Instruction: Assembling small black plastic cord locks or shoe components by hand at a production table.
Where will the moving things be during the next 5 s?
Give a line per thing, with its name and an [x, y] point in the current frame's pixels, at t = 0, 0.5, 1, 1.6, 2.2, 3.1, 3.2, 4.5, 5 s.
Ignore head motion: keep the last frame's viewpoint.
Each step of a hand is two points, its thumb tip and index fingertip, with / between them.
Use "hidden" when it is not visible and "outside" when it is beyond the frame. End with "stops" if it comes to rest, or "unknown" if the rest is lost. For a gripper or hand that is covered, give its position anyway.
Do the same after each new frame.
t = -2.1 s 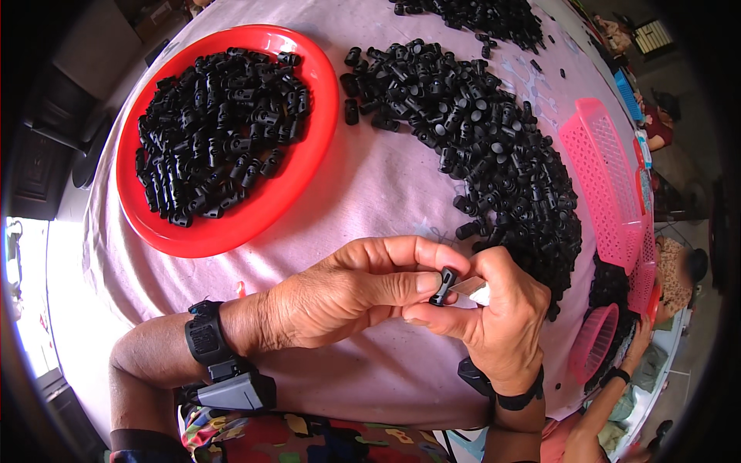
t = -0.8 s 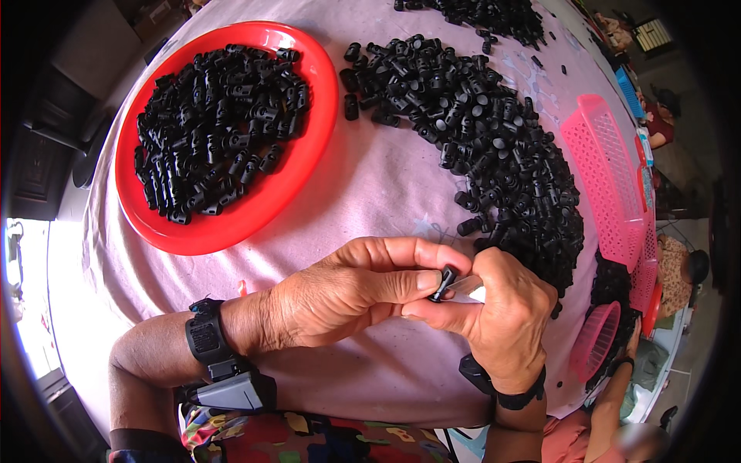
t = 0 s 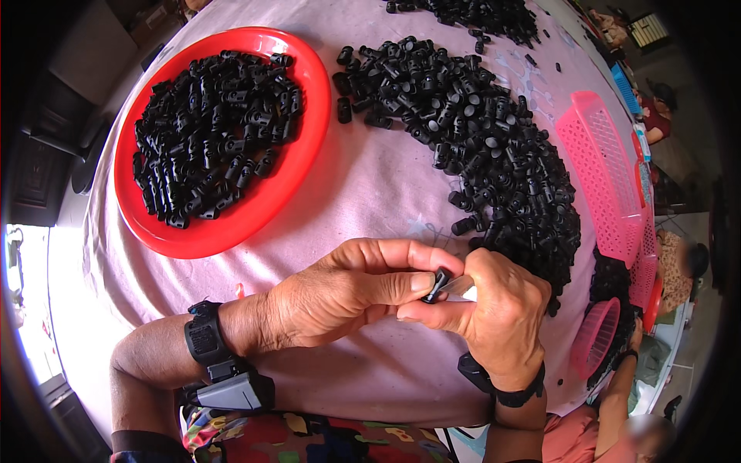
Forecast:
black plastic cord lock: [437, 286] [436, 288] [436, 288] [436, 288] [437, 289] [435, 286] [435, 285] [443, 269] [444, 274]
small blade with white handle: [464, 288] [463, 289] [462, 290] [462, 290] [463, 291] [466, 293] [469, 294] [499, 304] [512, 301]
left hand: [427, 281]/[455, 266] [427, 283]/[455, 268] [427, 282]/[454, 266] [426, 285]/[454, 266] [432, 280]/[458, 268] [430, 281]/[455, 266] [431, 279]/[456, 264] [420, 264]/[441, 257] [420, 272]/[451, 254]
right hand: [401, 308]/[473, 289] [401, 313]/[473, 291] [399, 313]/[472, 291] [399, 316]/[475, 288] [396, 316]/[473, 292] [401, 316]/[470, 290] [403, 317]/[472, 291] [454, 277]/[458, 259] [464, 276]/[464, 254]

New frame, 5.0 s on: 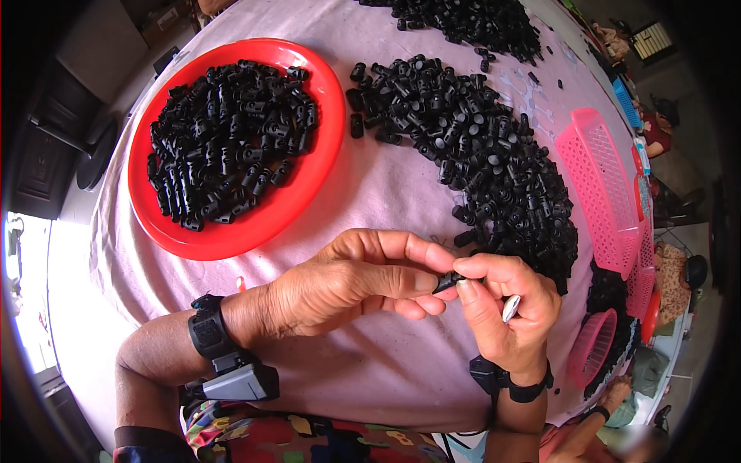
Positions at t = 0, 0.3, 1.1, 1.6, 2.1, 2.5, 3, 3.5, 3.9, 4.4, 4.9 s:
black plastic cord lock: [447, 281] [445, 281] [441, 279] [441, 267] [443, 274] [444, 286] [442, 289] [442, 289] [442, 286] hidden hidden
small blade with white handle: [509, 307] [501, 310] [493, 323] [464, 346] [486, 309] [473, 292] [470, 293] [469, 295] [469, 296] [489, 262] [481, 258]
left hand: [425, 278]/[453, 263] [423, 280]/[448, 261] [425, 269]/[448, 262] [427, 266]/[449, 253] [432, 273]/[452, 264] [430, 281]/[450, 272] [428, 286]/[447, 276] [433, 279]/[452, 276] [432, 274]/[452, 271] [203, 140]/[221, 113] [410, 261]/[426, 233]
right hand: [465, 284]/[466, 263] [456, 291]/[459, 259] [429, 302]/[456, 250] [453, 290]/[453, 265] [418, 308]/[475, 298] [410, 314]/[471, 290] [415, 309]/[471, 289] [411, 310]/[472, 292] [408, 315]/[469, 294] [473, 259]/[486, 229] [478, 257]/[477, 240]

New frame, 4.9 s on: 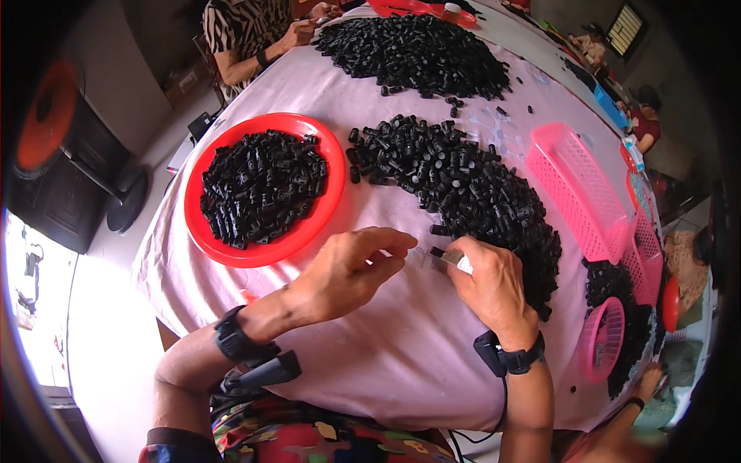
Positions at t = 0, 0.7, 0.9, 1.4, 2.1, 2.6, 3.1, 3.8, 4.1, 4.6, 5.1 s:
small blade with white handle: [461, 263] [465, 275] [467, 278] [458, 268] [449, 281] [450, 282] [461, 283] [471, 280] [453, 282] stops
black plastic cord lock: [438, 251] [425, 253] [419, 250] [408, 247] [418, 262] [419, 263] [420, 258] [418, 257] [421, 265] stops
left hand: [397, 262]/[409, 244] [419, 263]/[432, 258] [414, 254]/[430, 257] [406, 244]/[430, 249] [419, 265]/[442, 267] [419, 266]/[438, 267] [414, 263]/[431, 262] [410, 264]/[432, 258] [412, 272]/[436, 262] stops
right hand: [458, 262]/[455, 249] [431, 273]/[443, 262] [426, 280]/[444, 262] [440, 274]/[445, 271] [408, 298]/[440, 285] [407, 299]/[445, 286] [418, 288]/[442, 273] [427, 280]/[443, 259] [410, 301]/[440, 283] [409, 301]/[444, 284] [410, 301]/[448, 285]

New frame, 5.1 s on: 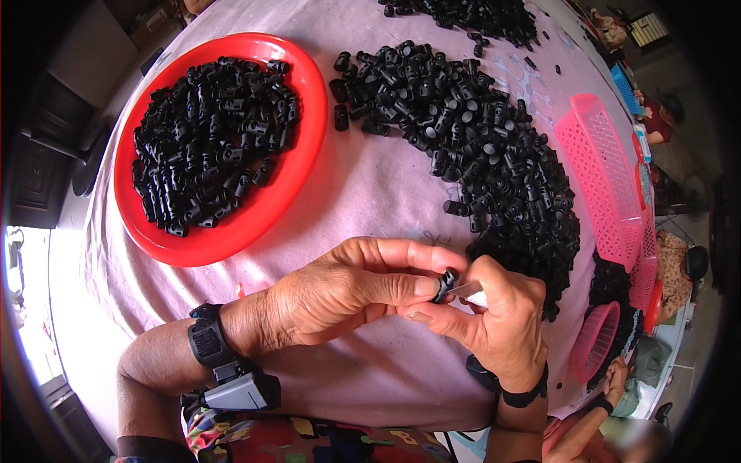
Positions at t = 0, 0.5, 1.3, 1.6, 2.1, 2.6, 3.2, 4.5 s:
small blade with white handle: [471, 293] [469, 293] [472, 294] [471, 294] [468, 294] [468, 294] [469, 294] [507, 302]
left hand: [428, 286]/[455, 264] [428, 289]/[453, 267] [429, 289]/[452, 266] [436, 289]/[456, 266] [432, 290]/[453, 268] [434, 291]/[454, 268] [432, 286]/[454, 267] [425, 287]/[443, 272]
right hand: [413, 311]/[464, 291] [413, 310]/[464, 290] [412, 312]/[464, 293] [412, 311]/[466, 296] [413, 310]/[465, 295] [415, 312]/[464, 292] [412, 312]/[464, 297] [452, 292]/[469, 282]

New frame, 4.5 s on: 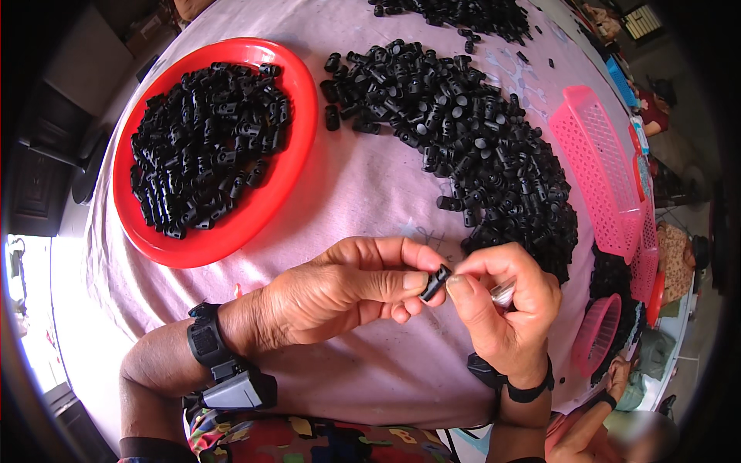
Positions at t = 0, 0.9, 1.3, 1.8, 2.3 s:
small blade with white handle: [501, 295] [464, 290] [465, 290] [490, 297] [497, 297]
right hand: [445, 287]/[463, 276] [405, 309]/[457, 292] [405, 307]/[456, 292] [426, 300]/[456, 268] [450, 290]/[453, 257]

